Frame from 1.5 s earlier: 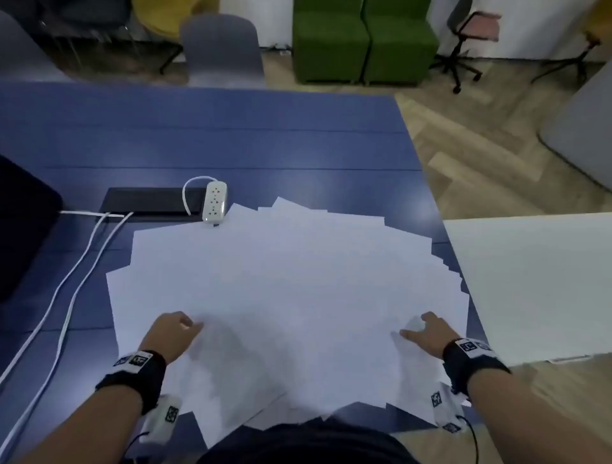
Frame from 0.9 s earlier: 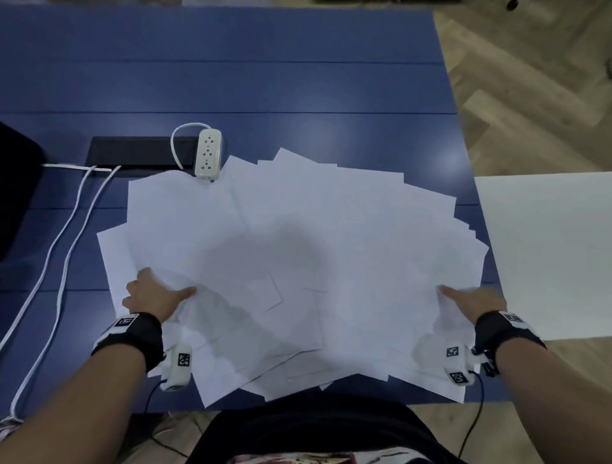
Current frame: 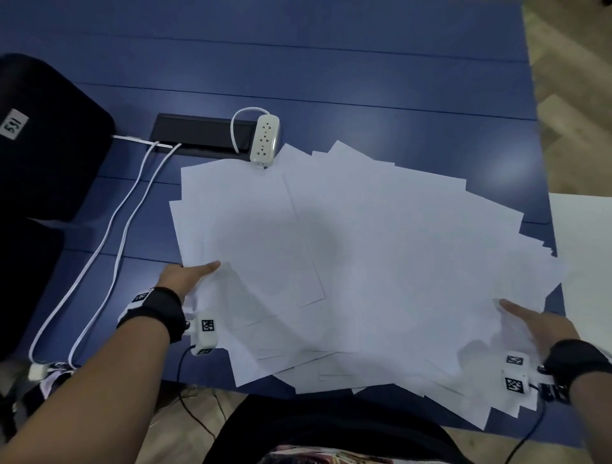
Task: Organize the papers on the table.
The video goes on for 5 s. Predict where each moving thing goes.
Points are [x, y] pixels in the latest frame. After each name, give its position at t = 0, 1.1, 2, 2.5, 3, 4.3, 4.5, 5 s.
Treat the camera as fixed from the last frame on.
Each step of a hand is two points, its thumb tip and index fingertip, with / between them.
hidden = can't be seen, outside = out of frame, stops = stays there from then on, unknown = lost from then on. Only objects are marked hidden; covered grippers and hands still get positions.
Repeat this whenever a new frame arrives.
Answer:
left hand: [218, 265]/[198, 276] [231, 274]/[223, 267] [230, 287]/[226, 275] [242, 288]/[238, 276] [268, 281]/[263, 269] [253, 281]/[254, 268] [260, 281]/[257, 269] [278, 285]/[273, 276]
right hand: [499, 301]/[518, 315] [490, 303]/[508, 305] [479, 317]/[481, 317] [473, 311]/[471, 302] [461, 279]/[463, 291] [457, 292]/[456, 288] [468, 289]/[465, 287] [456, 285]/[452, 287]

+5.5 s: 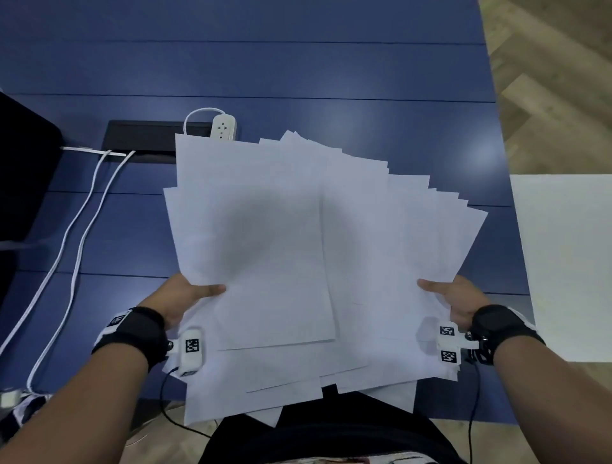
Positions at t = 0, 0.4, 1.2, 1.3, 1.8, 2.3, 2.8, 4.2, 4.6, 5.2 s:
pile of white paper sheets: [316, 273] [288, 278] [345, 258] [334, 266] [330, 263] [322, 263] [333, 264] [329, 265] [321, 266] [309, 264]
left hand: [226, 286]/[223, 266] [173, 290]/[174, 267] [300, 272]/[295, 259] [299, 278]/[292, 269] [291, 278]/[282, 259] [288, 270]/[285, 257] [291, 279]/[285, 267] [290, 288]/[289, 280] unknown
right hand: [418, 283]/[415, 274] [426, 284]/[424, 277] [445, 260]/[431, 281] [491, 235]/[443, 251] [434, 255]/[457, 252] [444, 274]/[444, 271] [465, 270]/[463, 270] [561, 282]/[538, 268] [388, 294]/[374, 277] [385, 287]/[389, 275]

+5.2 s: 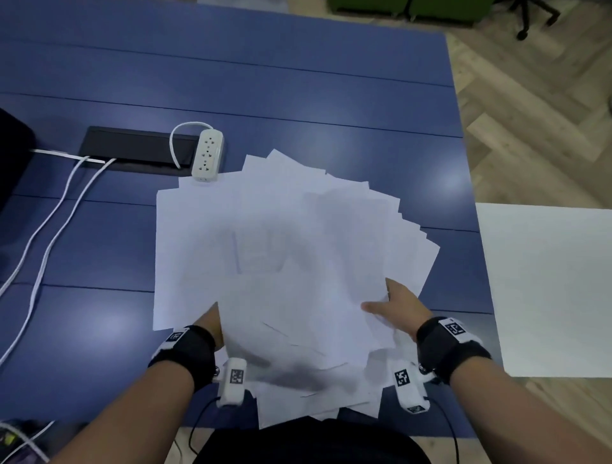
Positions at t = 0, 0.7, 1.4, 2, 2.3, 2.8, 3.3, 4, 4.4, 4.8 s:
pile of white paper sheets: [292, 279] [294, 279] [293, 280] [294, 279] [294, 277] [296, 279] [306, 284] [305, 281] [302, 279] [289, 276]
left hand: [251, 306]/[254, 314] [247, 310]/[246, 311] [277, 334]/[269, 359] [262, 281]/[230, 265] [266, 312]/[240, 288] [268, 298]/[239, 287] [268, 300]/[261, 279] [261, 295]/[260, 276] [249, 292]/[253, 276] [245, 279]/[239, 270]
right hand: [365, 305]/[368, 292] [386, 290]/[398, 296] [397, 303]/[393, 296] [387, 296]/[421, 283] [363, 323]/[385, 301] [385, 297]/[418, 296] [383, 291]/[400, 290] [385, 295]/[384, 286] [387, 278]/[380, 275] [386, 269]/[397, 256]

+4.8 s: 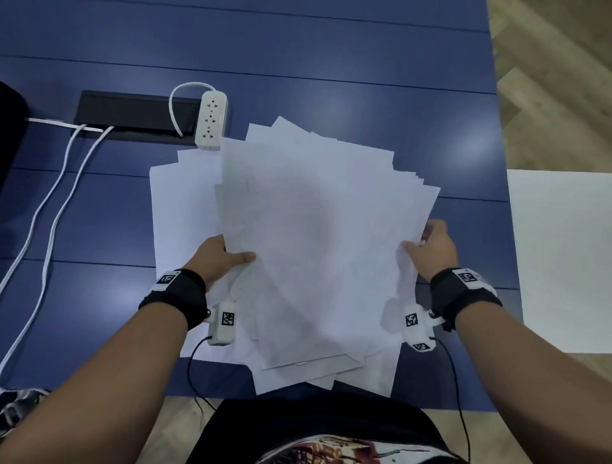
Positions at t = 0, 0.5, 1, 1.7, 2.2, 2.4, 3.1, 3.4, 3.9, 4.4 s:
pile of white paper sheets: [301, 251] [291, 254] [292, 258] [296, 257] [296, 255] [297, 256] [303, 256] [302, 254] [303, 252] [324, 251]
left hand: [256, 254]/[249, 245] [283, 321]/[255, 335] [267, 299]/[244, 281] [208, 255]/[179, 250] [246, 261]/[229, 262] [259, 257]/[237, 247] [294, 261]/[271, 237] [289, 260]/[265, 233] [294, 258]/[279, 241] [280, 250]/[261, 242]
right hand: [405, 243]/[418, 229] [347, 276]/[366, 261] [351, 280]/[359, 283] [364, 272]/[413, 266] [372, 263]/[401, 264] [366, 260]/[398, 260] [356, 260]/[362, 266] [354, 253]/[358, 258] [343, 255]/[355, 260] [396, 260]/[410, 276]

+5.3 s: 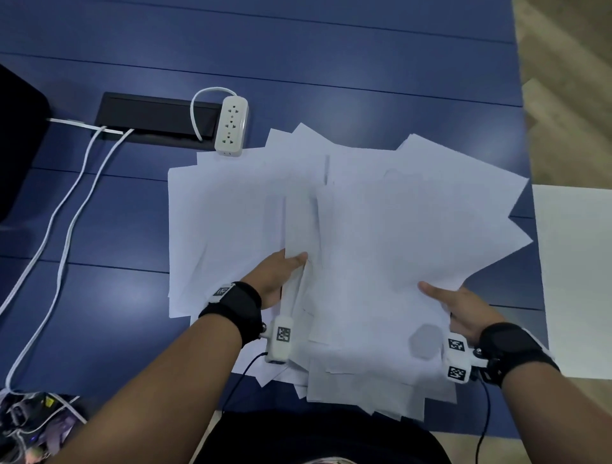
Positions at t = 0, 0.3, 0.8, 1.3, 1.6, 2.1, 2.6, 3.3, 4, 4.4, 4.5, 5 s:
pile of white paper sheets: [346, 268] [325, 262] [337, 267] [327, 265] [347, 265] [355, 272] [355, 279] [354, 281] [362, 281] [369, 275] [366, 278] [385, 264]
left hand: [307, 251]/[311, 253] [312, 229]/[314, 241] [331, 277]/[339, 279] [213, 244]/[158, 245] [233, 244]/[206, 246] [259, 266]/[248, 262] [241, 267]/[237, 266] [215, 268]/[212, 283] [295, 256]/[265, 248] [301, 249]/[282, 250] [290, 246]/[282, 252] [285, 241]/[278, 240]
right hand: [418, 281]/[419, 293] [399, 276]/[394, 271] [403, 288]/[386, 293] [403, 277]/[443, 293] [421, 278]/[425, 291] [435, 289]/[430, 287] [450, 307]/[446, 294] [456, 303]/[450, 296] [457, 290]/[451, 293] [464, 290]/[452, 291] [457, 289]/[459, 304] [472, 277]/[502, 289]

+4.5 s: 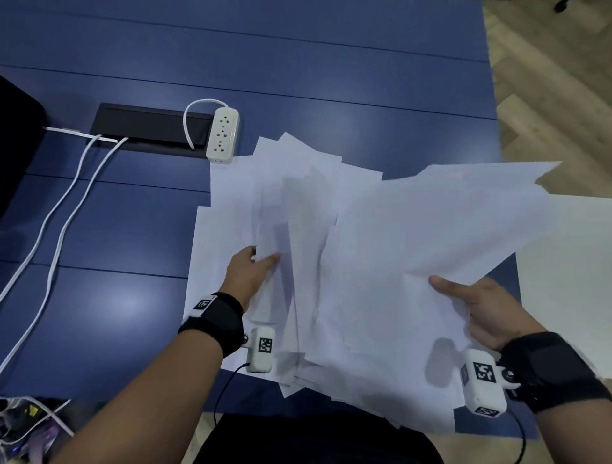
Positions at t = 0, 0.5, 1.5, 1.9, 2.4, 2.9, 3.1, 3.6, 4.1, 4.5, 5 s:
pile of white paper sheets: [349, 277] [366, 263] [362, 273] [396, 288] [355, 276] [322, 274] [319, 272] [315, 271] [307, 271] [302, 272] [312, 279]
left hand: [278, 248]/[271, 254] [272, 243]/[266, 243] [198, 191]/[197, 177] [301, 255]/[291, 257] [303, 250]/[298, 254] [242, 246]/[227, 248] [220, 263]/[187, 260] [220, 264]/[216, 255] [221, 263]/[215, 259] [216, 273]/[213, 265] [208, 273]/[205, 264]
right hand: [433, 285]/[435, 300] [444, 272]/[472, 284] [496, 304]/[522, 334] [528, 307]/[554, 346] [442, 280]/[448, 295] [397, 281]/[409, 290] [384, 274]/[398, 282] [386, 269]/[403, 279] [380, 273]/[391, 270] [368, 280]/[375, 272] [397, 286]/[400, 276]

